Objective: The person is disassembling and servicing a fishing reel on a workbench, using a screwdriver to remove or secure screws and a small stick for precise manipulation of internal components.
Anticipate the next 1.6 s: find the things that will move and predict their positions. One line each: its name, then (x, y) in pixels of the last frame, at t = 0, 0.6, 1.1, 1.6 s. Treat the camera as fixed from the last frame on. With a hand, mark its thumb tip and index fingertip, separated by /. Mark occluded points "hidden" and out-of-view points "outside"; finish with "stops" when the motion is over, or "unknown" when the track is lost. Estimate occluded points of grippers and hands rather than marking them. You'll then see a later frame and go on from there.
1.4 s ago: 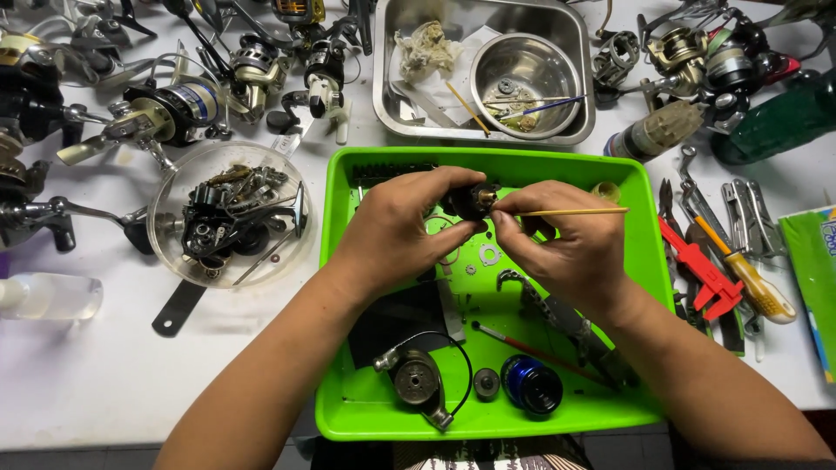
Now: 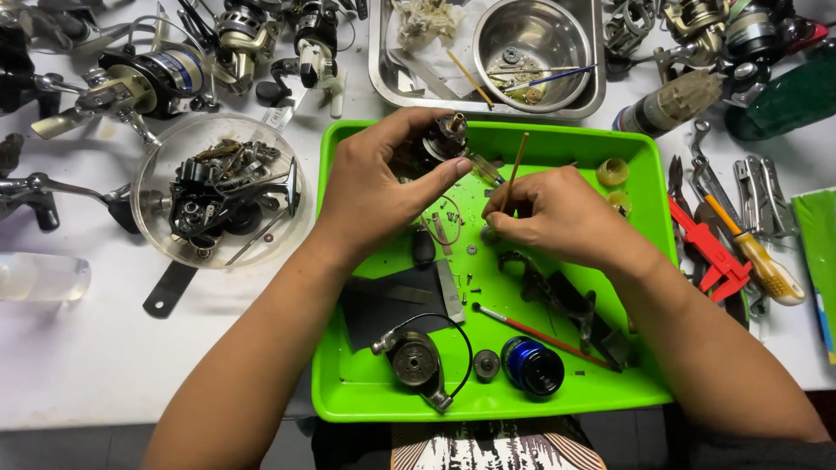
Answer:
dark fishing reel body: (441, 141) (447, 142) (471, 177) (473, 181)
thin wooden stick: (513, 176) (622, 159) (602, 206) (583, 222)
left hand: (467, 166)/(451, 114) (447, 159)/(449, 120) (467, 186)/(481, 157) (479, 197)/(489, 166)
right hand: (489, 218)/(485, 217) (538, 173)/(534, 156) (512, 184)/(522, 184) (505, 189)/(506, 197)

